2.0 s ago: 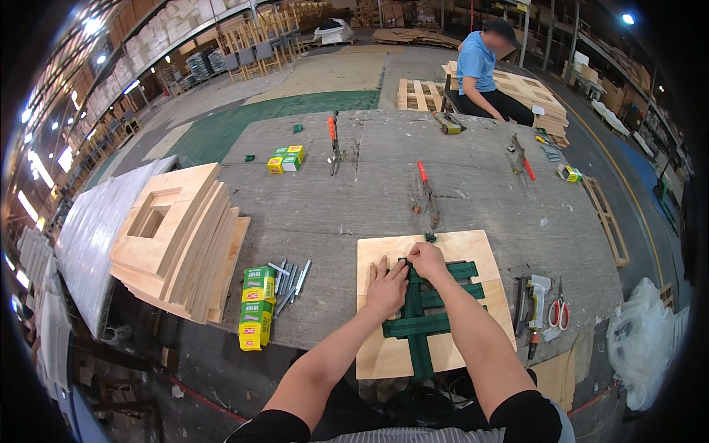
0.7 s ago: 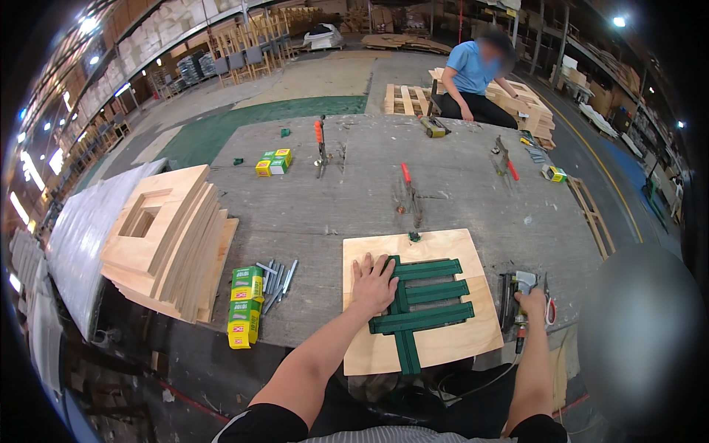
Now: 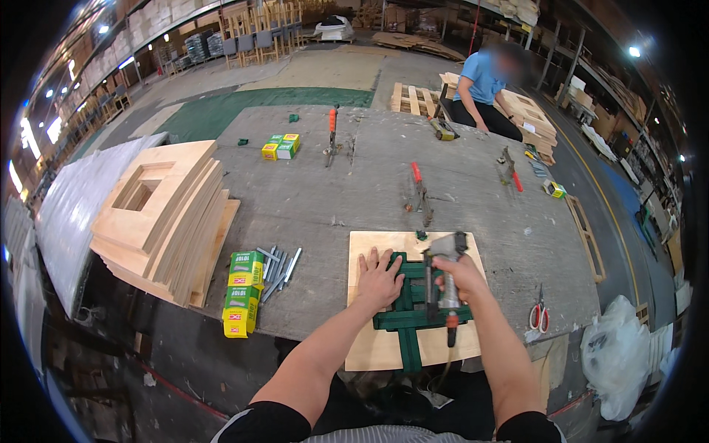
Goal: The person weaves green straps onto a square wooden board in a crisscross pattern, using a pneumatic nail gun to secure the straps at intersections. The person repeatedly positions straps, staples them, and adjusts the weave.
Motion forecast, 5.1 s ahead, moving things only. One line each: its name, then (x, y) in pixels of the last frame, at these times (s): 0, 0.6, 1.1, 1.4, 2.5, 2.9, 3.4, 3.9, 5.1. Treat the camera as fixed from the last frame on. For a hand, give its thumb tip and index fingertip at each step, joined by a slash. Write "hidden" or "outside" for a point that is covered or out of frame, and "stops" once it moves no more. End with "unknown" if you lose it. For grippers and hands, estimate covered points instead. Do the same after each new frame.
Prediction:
silver pneumatic staple gun: (445, 277) (420, 269) (421, 268) (417, 266) (424, 271) (454, 282) (484, 288) stops
green webbing strap: (407, 317) (407, 321) (408, 321) (407, 320) (407, 316) (407, 316) (401, 316) (399, 339) (402, 333)
left hand: (403, 275)/(399, 255) (404, 275)/(399, 254) (404, 275)/(400, 255) (399, 273)/(396, 258) (391, 269)/(388, 262) (373, 287)/(377, 287) (414, 369)/(410, 363) (402, 406)/(405, 411) (387, 367)/(414, 349)
right hand: (436, 259)/(437, 257) (406, 254)/(411, 251) (404, 255)/(408, 255) (401, 254)/(406, 257) (406, 257)/(411, 258) (449, 254)/(447, 259) (486, 282)/(494, 280) (404, 342)/(387, 350) (397, 375)/(389, 385)

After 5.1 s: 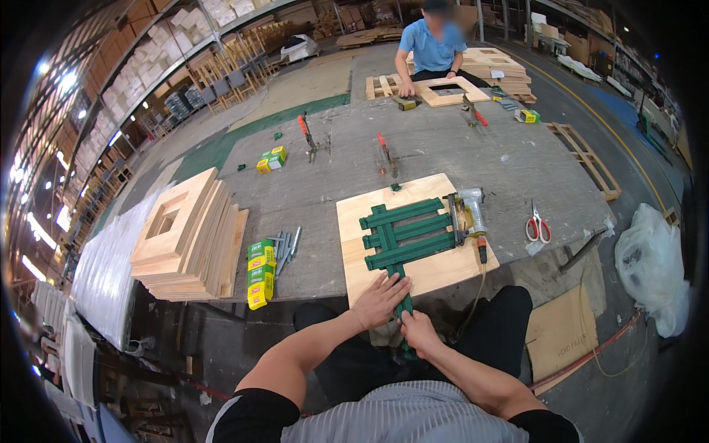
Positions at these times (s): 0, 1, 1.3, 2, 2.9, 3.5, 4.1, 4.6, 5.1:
silver pneumatic staple gun: (470, 215) (470, 215) (470, 215) (470, 215) (479, 223) (428, 289) (421, 292) (414, 299) (439, 291)
green webbing strap: (397, 271) (395, 270) (394, 269) (400, 264) (403, 267) (406, 260) (404, 258) (405, 254) (394, 257)
left hand: (393, 308)/(411, 283) (394, 306)/(413, 287) (395, 325)/(416, 305) (415, 304)/(414, 301) (412, 302)/(408, 293) (413, 297)/(409, 288) (412, 297)/(409, 286) (413, 302)/(409, 294) (413, 305)/(418, 306)
right hand: (403, 312)/(399, 324) (407, 320)/(404, 331) (404, 319)/(405, 328) (408, 313)/(406, 316) (474, 220)/(478, 217) (414, 282)/(419, 284) (405, 287)/(411, 287) (397, 295)/(403, 293) (425, 280)/(430, 280)

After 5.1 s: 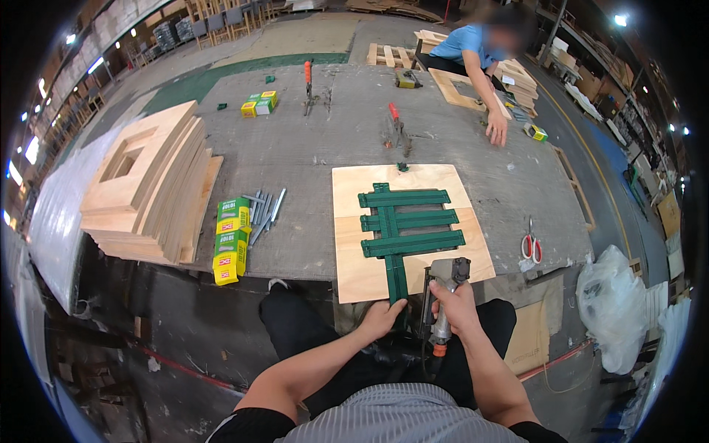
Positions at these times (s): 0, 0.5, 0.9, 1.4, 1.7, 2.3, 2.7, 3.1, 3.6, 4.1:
silver pneumatic staple gun: (443, 297) (447, 295) (426, 279) (411, 275) (406, 275) (485, 268) (525, 243) (535, 242) stops
red and white scissors: (531, 243) (531, 243) (531, 243) (531, 243) (531, 243) (531, 243) (531, 243) (541, 248) (531, 236) (444, 271)
green webbing strap: (392, 246) (394, 238) (394, 229) (391, 226) (389, 227) (400, 233) (411, 233) stops
left hand: (405, 302)/(407, 303) (394, 235)/(397, 243) (399, 233)/(405, 243) (398, 232)/(405, 242) (397, 233)/(404, 242) (398, 272)/(390, 272) (400, 298)/(392, 278) (400, 291)/(390, 268) (377, 261)/(383, 268) (386, 239)/(392, 249)
right hand: (432, 283)/(434, 283) (423, 285)/(426, 283) (411, 280)/(415, 282) (404, 281)/(409, 279) (400, 283)/(405, 281) (462, 259)/(460, 263) (484, 224)/(480, 233) (520, 236)/(521, 240) (526, 238)/(531, 225) (435, 284)/(436, 262)

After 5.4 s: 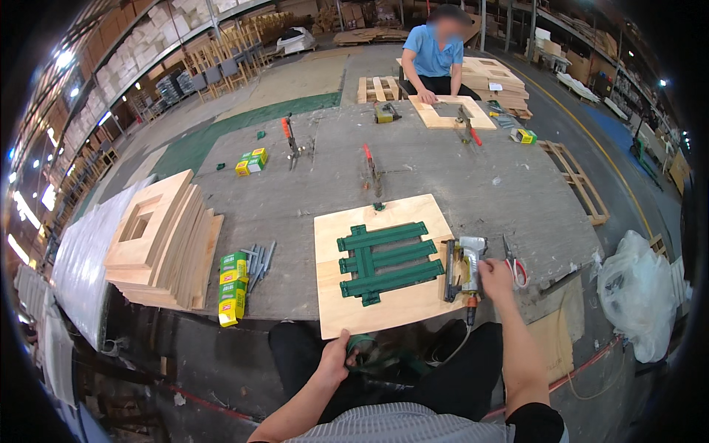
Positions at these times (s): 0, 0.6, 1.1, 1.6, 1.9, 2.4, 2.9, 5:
green webbing strap: (366, 352) (353, 356) (374, 299) (390, 297) (408, 336) (398, 328) (404, 309) (399, 269)
left hand: (345, 330)/(359, 341) (331, 326)/(338, 333) (355, 298)/(346, 272) (362, 317)/(371, 316) (405, 365)/(411, 362) (395, 298)/(400, 298) (399, 277)/(393, 273) (390, 240)/(390, 237)
right hand: (478, 264)/(486, 263) (491, 253)/(502, 247) (375, 318)/(373, 310) (445, 290)/(436, 290) (421, 313)/(401, 319) (399, 357)/(392, 361) (420, 338)/(424, 326) (391, 302)/(395, 292)

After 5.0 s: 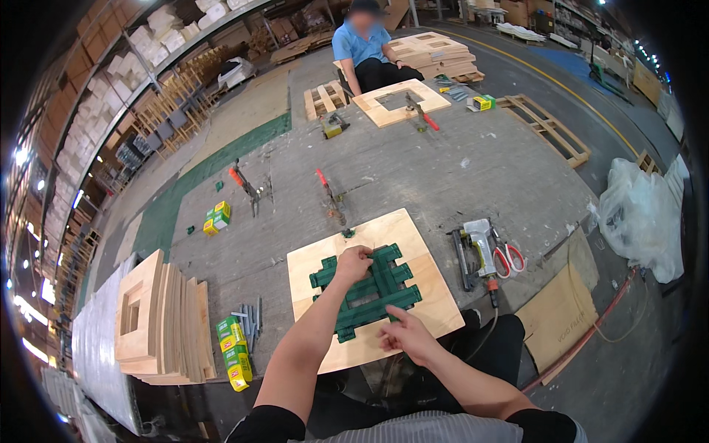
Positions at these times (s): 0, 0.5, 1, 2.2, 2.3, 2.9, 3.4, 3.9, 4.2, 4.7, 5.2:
silver pneumatic staple gun: (476, 250) (476, 250) (476, 250) (476, 250) (476, 250) (476, 250) (476, 250) (476, 250) (476, 250) (480, 249) (454, 232)
green webbing strap: (388, 288) (393, 318) (385, 279) (393, 292) stops
left hand: (372, 259)/(371, 256) (372, 250)/(369, 247) (364, 228)/(364, 226) (372, 236)/(374, 243) (370, 238)/(372, 244) (372, 241)/(372, 240) (382, 258)/(377, 243) stops
right hand: (386, 327)/(390, 311) (375, 252)/(375, 256) (375, 310)/(376, 296) (384, 238)/(383, 231) (382, 240)/(380, 233) (380, 238)/(381, 236) (381, 237)/(382, 234) (381, 238)/(383, 235) (400, 222)/(401, 219) (479, 246)/(496, 242) (451, 212)/(458, 212)

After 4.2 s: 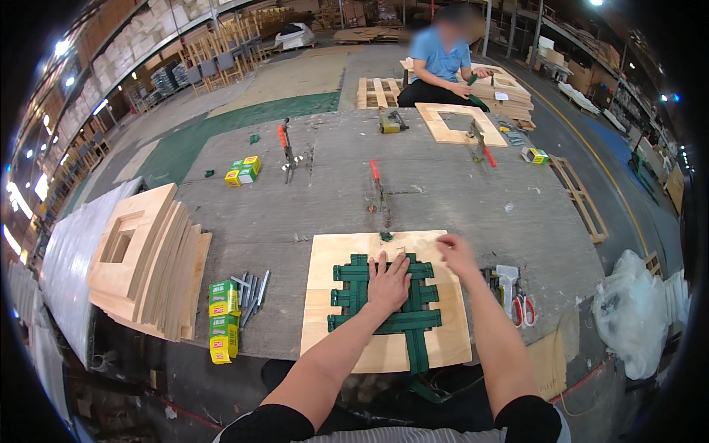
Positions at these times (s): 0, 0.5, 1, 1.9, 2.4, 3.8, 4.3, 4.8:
silver pneumatic staple gun: (504, 290) (505, 296) (500, 276) (432, 272) (427, 273) (471, 275) (497, 282) (499, 287)
left hand: (413, 274)/(411, 255) (414, 274)/(412, 254) (416, 274)/(414, 255) (418, 274)/(415, 256) (412, 274)/(410, 258) (409, 272)/(407, 263) (401, 265)/(402, 260) (415, 372)/(418, 366)
right hand: (442, 246)/(442, 243) (502, 293)/(517, 293) (499, 254)/(502, 256) (420, 254)/(424, 254) (413, 253)/(417, 254) (464, 251)/(465, 258) (504, 276)/(507, 276) (495, 343)/(493, 336)

